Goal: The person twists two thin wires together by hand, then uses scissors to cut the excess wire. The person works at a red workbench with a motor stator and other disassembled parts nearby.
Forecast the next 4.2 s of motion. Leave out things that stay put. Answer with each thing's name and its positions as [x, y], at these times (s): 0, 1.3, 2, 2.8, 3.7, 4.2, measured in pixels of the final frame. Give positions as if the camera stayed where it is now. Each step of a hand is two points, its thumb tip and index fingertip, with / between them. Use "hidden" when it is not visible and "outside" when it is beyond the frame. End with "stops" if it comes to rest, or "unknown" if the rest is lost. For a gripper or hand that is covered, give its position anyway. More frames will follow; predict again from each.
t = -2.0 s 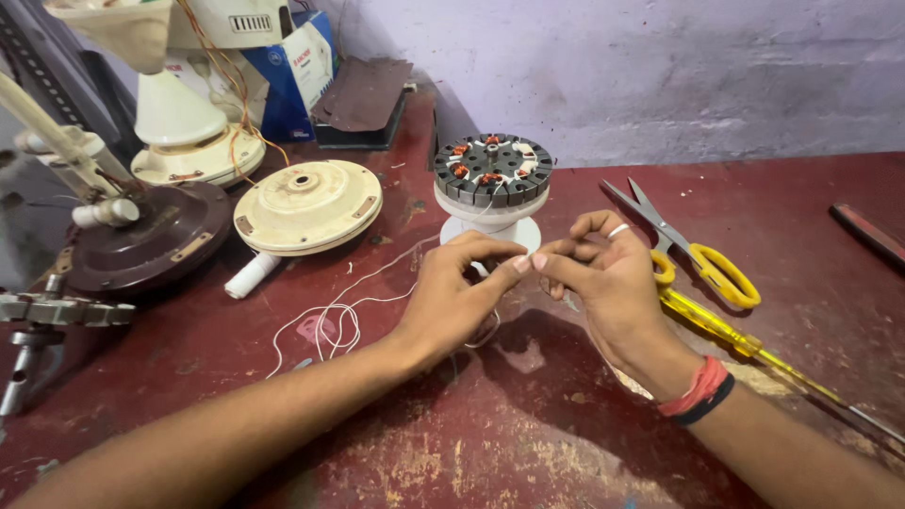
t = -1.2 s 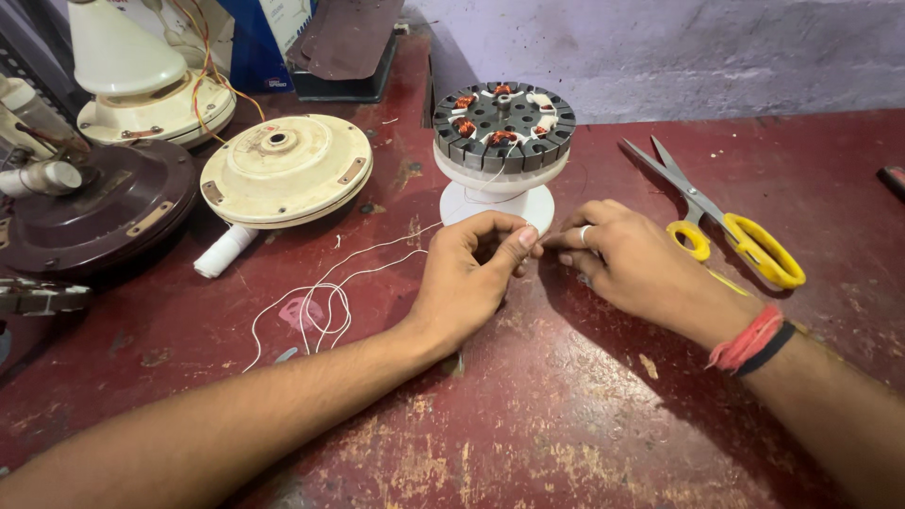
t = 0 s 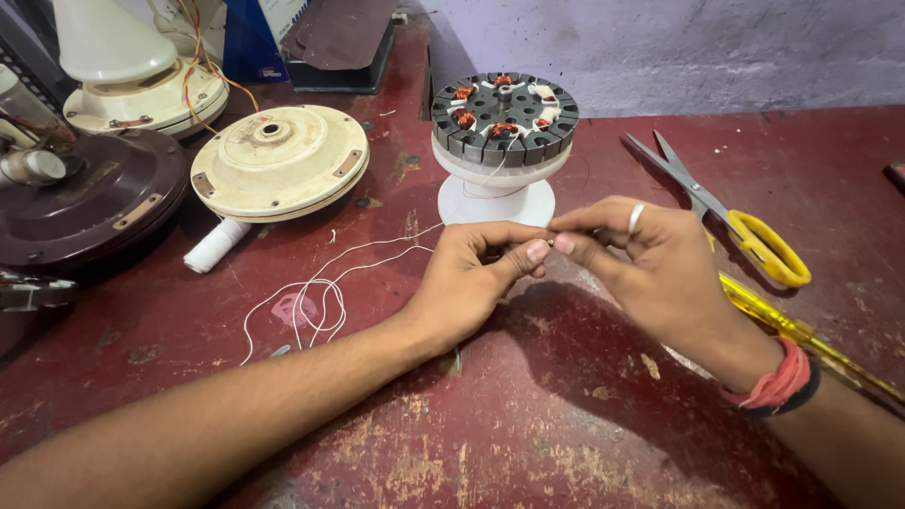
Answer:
right hand: [563, 244]/[554, 227] [570, 232]/[561, 231] [584, 235]/[589, 230] [589, 229]/[600, 225] stops

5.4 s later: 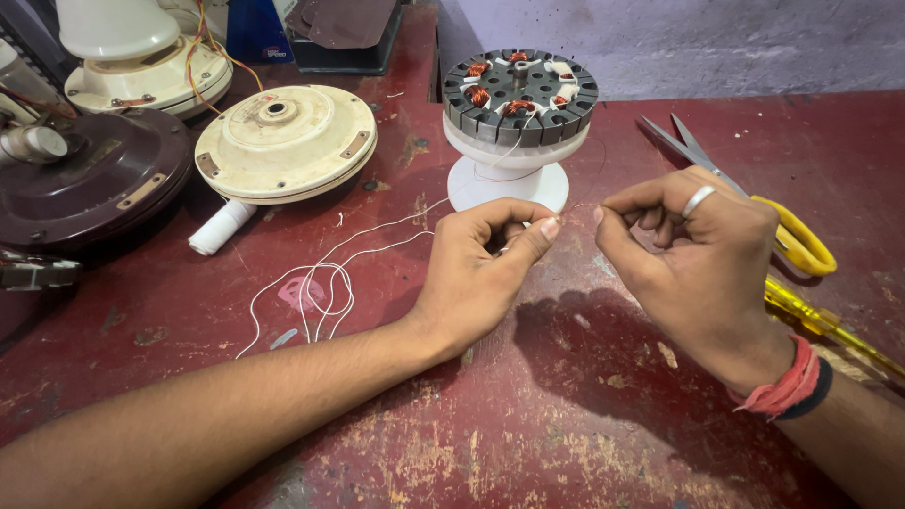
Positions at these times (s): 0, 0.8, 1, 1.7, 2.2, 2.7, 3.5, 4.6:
short thin copper wire: [578, 208] [577, 206] [578, 209] [578, 208] [580, 210] [580, 211] [579, 206] [566, 223]
right hand: [605, 212]/[618, 209] [604, 213]/[612, 208] [603, 214]/[612, 209] [604, 214]/[613, 211] [607, 214]/[616, 212] [605, 217]/[616, 218] [603, 211]/[612, 206] [575, 270]/[576, 231]

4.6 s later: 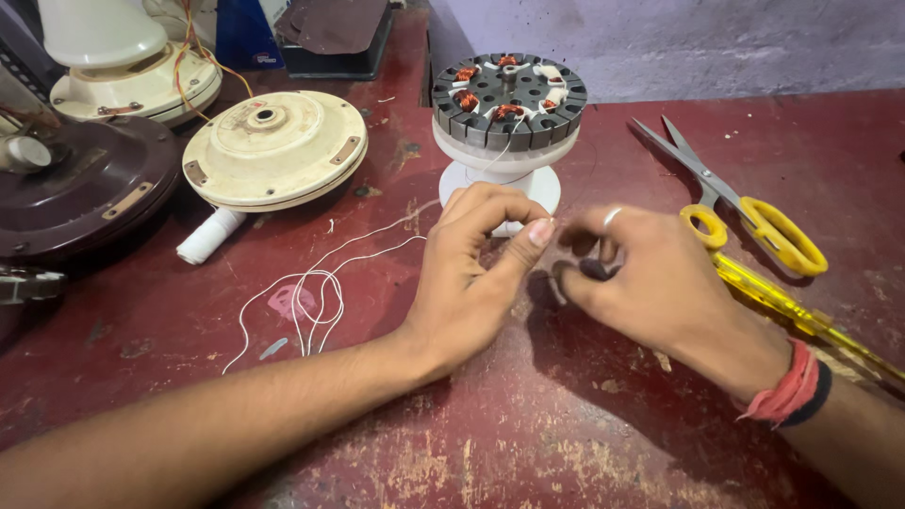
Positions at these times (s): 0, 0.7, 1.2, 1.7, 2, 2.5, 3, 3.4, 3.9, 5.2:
short thin copper wire: [557, 226] [559, 236] [564, 234] [554, 226] [555, 235] [565, 232] [568, 232] [558, 232] [571, 233] [574, 234]
left hand: [546, 228]/[542, 228] [554, 241]/[556, 241] [560, 239]/[558, 240] [544, 229]/[550, 238] [547, 236]/[552, 252] [556, 236]/[564, 241] [564, 236]/[592, 224] [554, 238]/[558, 244] [560, 248]/[565, 248] [546, 235]/[550, 249]
right hand: [568, 272]/[568, 233] [564, 246]/[558, 222] [573, 235]/[619, 262] [575, 251]/[564, 197] [564, 243]/[561, 226] [571, 229]/[596, 249] [571, 234]/[600, 250] [561, 229]/[605, 258] [576, 215]/[584, 265] [587, 243]/[580, 255]

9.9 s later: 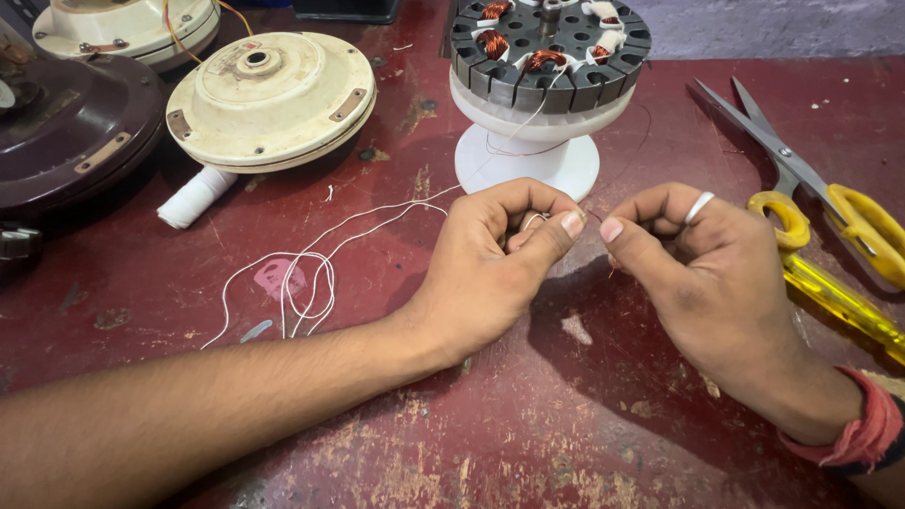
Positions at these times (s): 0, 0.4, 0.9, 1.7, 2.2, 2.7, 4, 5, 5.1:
short thin copper wire: [597, 218] [594, 222] [594, 220] [595, 226] [595, 257] [599, 264] [612, 229] [591, 243] [591, 243]
left hand: [579, 222]/[582, 232] [577, 223]/[580, 231] [577, 220]/[580, 229] [584, 229]/[590, 225] [585, 236]/[589, 243] [591, 241]/[593, 245] [587, 241]/[594, 233] stops
right hand: [612, 232]/[607, 233] [609, 236]/[608, 235] [607, 238]/[609, 236] [602, 243]/[605, 241] [621, 230]/[620, 202] [612, 245]/[619, 228] [614, 234]/[635, 222] [595, 256]/[612, 237] [595, 249]/[611, 232]

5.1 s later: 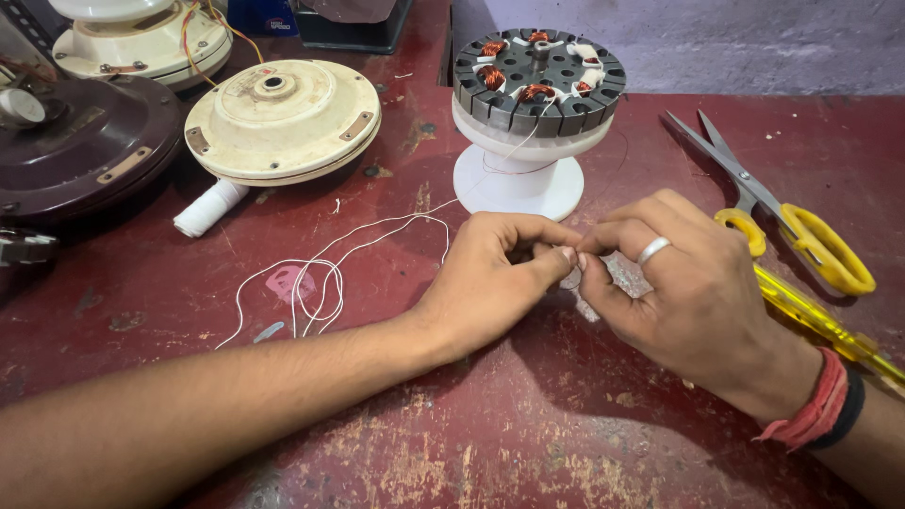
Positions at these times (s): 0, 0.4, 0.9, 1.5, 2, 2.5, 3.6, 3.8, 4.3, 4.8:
short thin copper wire: [577, 256] [581, 246] [577, 245] [583, 239] [599, 240] [593, 251] [572, 240] [576, 241] [571, 249] [575, 249]
left hand: [569, 256]/[585, 251] [574, 249]/[583, 248] [567, 238]/[575, 241] [569, 246]/[577, 245] [540, 226]/[563, 227] [580, 258]/[586, 249] [564, 240]/[580, 234] [568, 247]/[578, 239] [564, 234]/[569, 235] [566, 250]/[563, 243]
right hand: [581, 261]/[595, 245] [586, 251]/[598, 239] [583, 252]/[588, 236] [584, 256]/[581, 219] [608, 235]/[616, 234] [606, 241]/[613, 238] [584, 247]/[584, 228] [587, 246]/[586, 225] [583, 250]/[586, 232] [582, 251]/[593, 241]

